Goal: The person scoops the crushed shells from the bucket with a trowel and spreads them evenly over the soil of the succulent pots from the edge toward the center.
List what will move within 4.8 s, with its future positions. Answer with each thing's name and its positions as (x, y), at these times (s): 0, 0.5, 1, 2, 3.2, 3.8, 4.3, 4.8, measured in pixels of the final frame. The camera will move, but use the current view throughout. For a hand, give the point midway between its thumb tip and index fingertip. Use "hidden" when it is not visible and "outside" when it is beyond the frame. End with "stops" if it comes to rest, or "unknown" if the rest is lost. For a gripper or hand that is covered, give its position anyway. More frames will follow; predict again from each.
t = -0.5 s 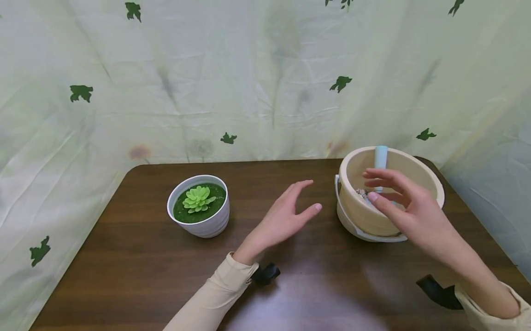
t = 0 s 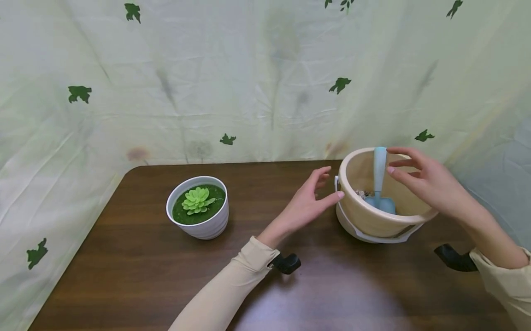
light blue trowel: (378, 189) (377, 188) (382, 188) (384, 175) (386, 187) (382, 189) (381, 187) (388, 183)
left hand: (330, 180) (348, 177) stops
right hand: (379, 162) (369, 154) (372, 157) (389, 154) (374, 162) (373, 166) (379, 160) (397, 158)

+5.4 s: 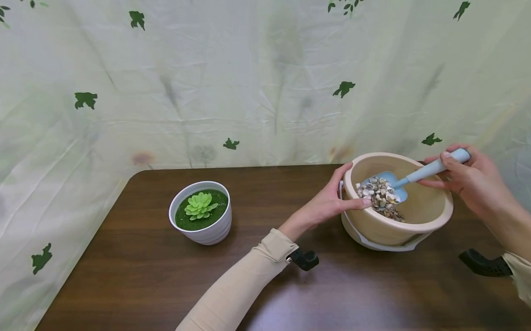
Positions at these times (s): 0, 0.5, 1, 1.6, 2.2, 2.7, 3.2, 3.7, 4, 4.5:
light blue trowel: (409, 179) (416, 181) (417, 179) (411, 176) (395, 179) (377, 180) (358, 178) (339, 181) (322, 184) (293, 193)
left hand: (351, 181) (351, 182) (345, 187) (321, 202) (294, 219) (263, 234) (222, 254) (172, 248) (165, 227) (174, 209)
right hand: (431, 156) (443, 161) (446, 160) (443, 159) (430, 164) (411, 167) (391, 166) (370, 165) (350, 165) (320, 174)

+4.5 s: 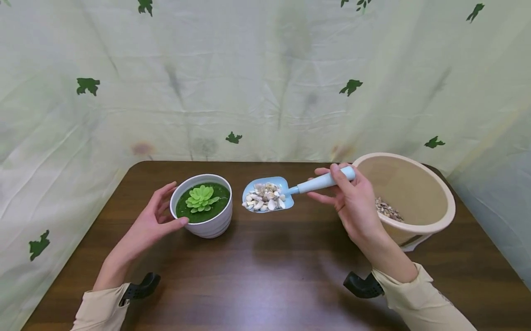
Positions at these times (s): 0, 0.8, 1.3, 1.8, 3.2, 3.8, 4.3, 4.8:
light blue trowel: (297, 189) (272, 187) (265, 181) (263, 180) (260, 177) stops
right hand: (326, 171) (297, 170) (288, 165) (282, 165) (277, 164) (276, 164) stops

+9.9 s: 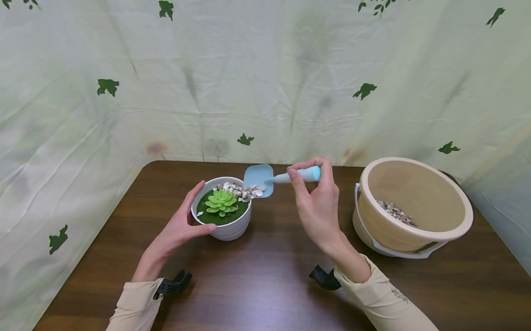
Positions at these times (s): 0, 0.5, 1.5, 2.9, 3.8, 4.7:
light blue trowel: (278, 178) (277, 179) (274, 181) (301, 174) (355, 169) (435, 163)
left hand: (203, 202) (207, 203) (206, 204) (201, 207) (190, 256) (269, 255)
right hand: (288, 170) (285, 172) (280, 180) (327, 165) (391, 155) (492, 147)

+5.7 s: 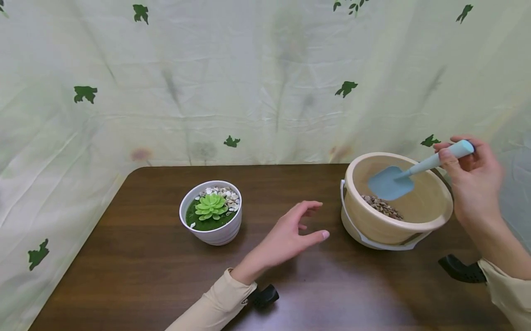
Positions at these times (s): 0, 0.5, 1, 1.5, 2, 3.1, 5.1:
light blue trowel: (414, 170) (409, 173) (403, 190) (399, 196) (386, 193) (392, 186) hidden
left hand: (318, 218) (338, 191) (351, 187) (351, 187) (352, 188) (350, 187) (301, 223)
right hand: (437, 143) (417, 148) (396, 164) (391, 174) (380, 170) (409, 165) unknown

